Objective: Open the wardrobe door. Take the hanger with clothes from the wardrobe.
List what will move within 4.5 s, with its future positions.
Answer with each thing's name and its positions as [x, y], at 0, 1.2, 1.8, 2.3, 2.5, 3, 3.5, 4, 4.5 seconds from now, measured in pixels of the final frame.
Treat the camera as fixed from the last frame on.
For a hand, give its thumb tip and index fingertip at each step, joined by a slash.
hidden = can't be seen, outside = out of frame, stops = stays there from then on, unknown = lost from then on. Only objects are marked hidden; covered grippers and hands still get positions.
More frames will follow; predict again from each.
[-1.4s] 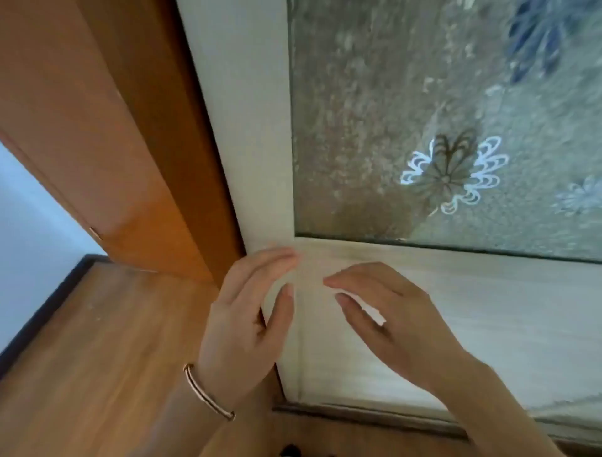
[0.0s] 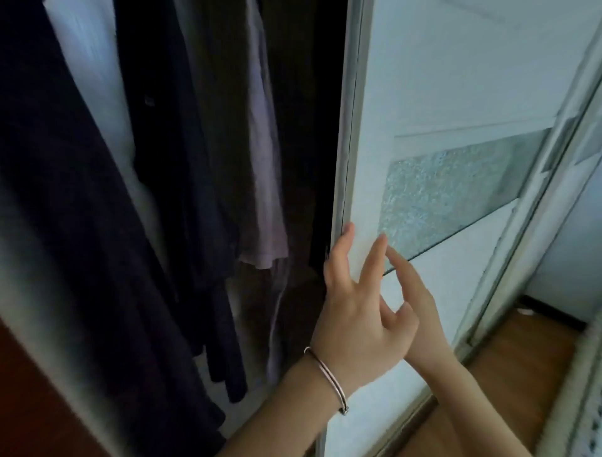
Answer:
white sliding wardrobe door: [451, 193] [540, 150] [562, 111] hidden hidden hidden hidden hidden hidden
grey shirt on blue hanger: [254, 160] [254, 160] [254, 160] [254, 160] [243, 117] [244, 97] [207, 117] outside hidden
navy shorts on purple hanger: hidden [334, 134] [334, 134] [334, 134] [330, 119] [317, 112] [291, 126] [192, 304] hidden
left hand: [407, 300]/[386, 230] [493, 185]/[475, 180] [464, 142]/[442, 155] outside outside outside outside [113, 49]/[102, 127] unknown
right hand: [365, 289]/[374, 239] [470, 207]/[498, 177] [455, 169]/[447, 163] outside outside outside outside [144, 93]/[183, 126] unknown

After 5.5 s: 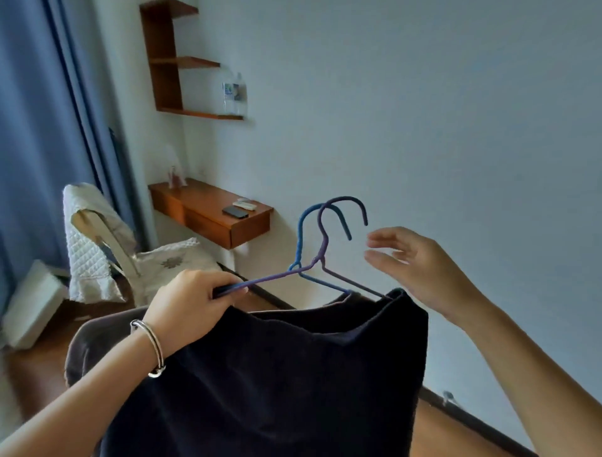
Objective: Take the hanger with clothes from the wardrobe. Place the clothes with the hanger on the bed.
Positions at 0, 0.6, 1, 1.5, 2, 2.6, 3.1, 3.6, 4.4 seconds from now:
grey shirt on blue hanger: [99, 339] outside [35, 280] outside outside outside outside outside outside
navy shorts on purple hanger: [273, 386] [139, 342] [50, 295] [0, 246] outside outside outside outside outside
left hand: [246, 284]/[249, 298] [85, 281]/[94, 284] outside outside outside outside outside outside outside
right hand: [360, 257]/[358, 238] [176, 253]/[194, 266] [67, 233]/[85, 232] outside/[7, 196] outside outside outside outside outside

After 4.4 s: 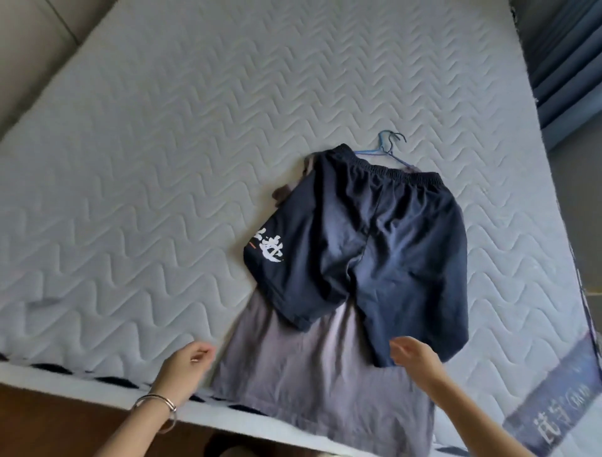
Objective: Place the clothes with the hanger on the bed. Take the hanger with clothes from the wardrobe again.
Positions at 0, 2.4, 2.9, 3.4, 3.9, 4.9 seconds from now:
left hand: [211, 359]/[216, 359] outside outside outside outside unknown

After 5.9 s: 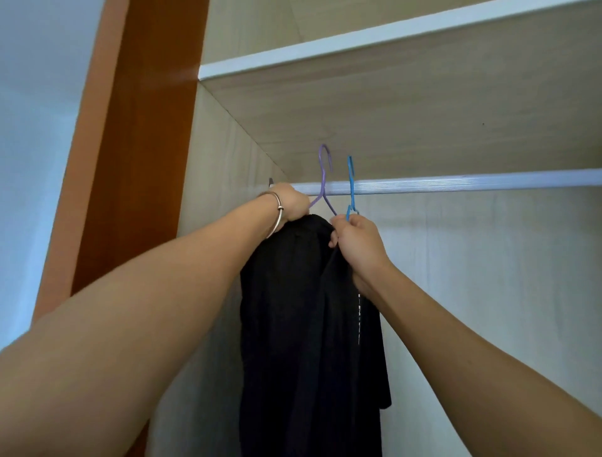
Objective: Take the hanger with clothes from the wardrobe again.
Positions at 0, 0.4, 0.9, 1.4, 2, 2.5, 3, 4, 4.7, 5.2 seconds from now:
black Li-Ning T-shirt on blue hanger: [343, 349] outside hidden hidden hidden hidden hidden hidden hidden hidden
black trousers on purple hanger: [277, 339] outside hidden hidden hidden hidden hidden hidden hidden hidden
left hand: [305, 209]/[298, 207] [233, 298]/[241, 310] unknown
right hand: [335, 222]/[339, 230] [255, 268]/[261, 305] unknown

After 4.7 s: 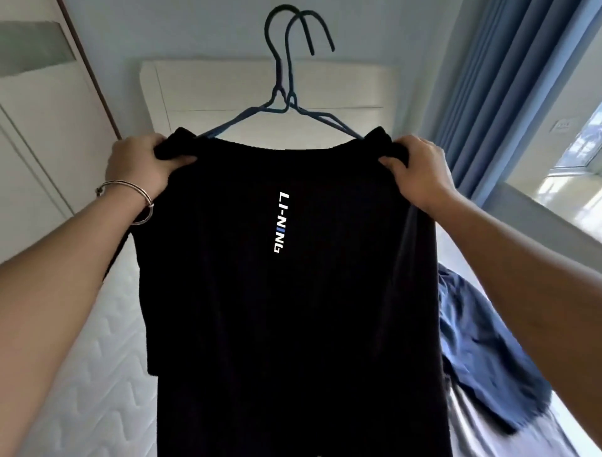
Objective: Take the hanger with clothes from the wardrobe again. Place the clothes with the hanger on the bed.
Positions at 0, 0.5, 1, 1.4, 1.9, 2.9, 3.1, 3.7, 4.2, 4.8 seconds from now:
black Li-Ning T-shirt on blue hanger: [292, 311] [290, 296] [285, 328] [283, 343] [285, 345] [288, 385] [288, 385] [288, 385] [283, 303] [300, 294]
black trousers on purple hanger: [118, 264] [295, 319] [377, 344] stops
left hand: [197, 149]/[176, 150] [239, 234]/[228, 238] [257, 309]/[250, 298] [245, 387]/[225, 378] [242, 443]/[237, 445] [243, 407]/[244, 399] [264, 345]/[262, 336] [274, 313]/[271, 303] [273, 309]/[271, 304] [285, 256]/[289, 250]
right hand: [385, 151]/[391, 143] [332, 227]/[339, 226] [315, 305]/[320, 294] [321, 377]/[333, 371] [362, 405]/[364, 415] [345, 395]/[342, 391] [321, 337]/[317, 335] [294, 258]/[296, 250] [287, 244]/[287, 245] [301, 238]/[298, 242]

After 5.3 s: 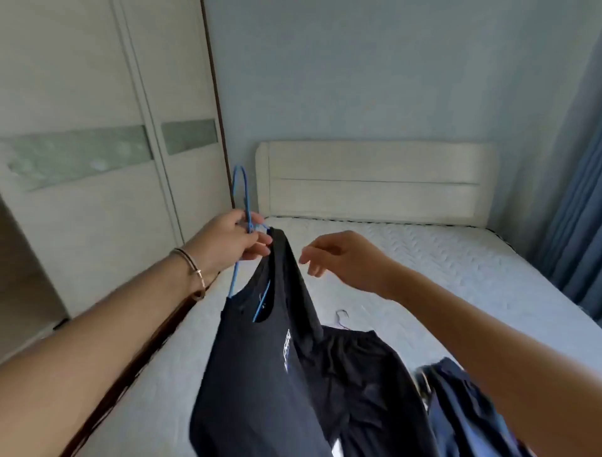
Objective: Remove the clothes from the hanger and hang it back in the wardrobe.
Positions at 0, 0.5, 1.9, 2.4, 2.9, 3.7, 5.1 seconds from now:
black Li-Ning T-shirt on blue hanger: [259, 377] outside outside outside outside outside outside
right hand: [303, 251]/[299, 266] outside outside outside outside outside outside

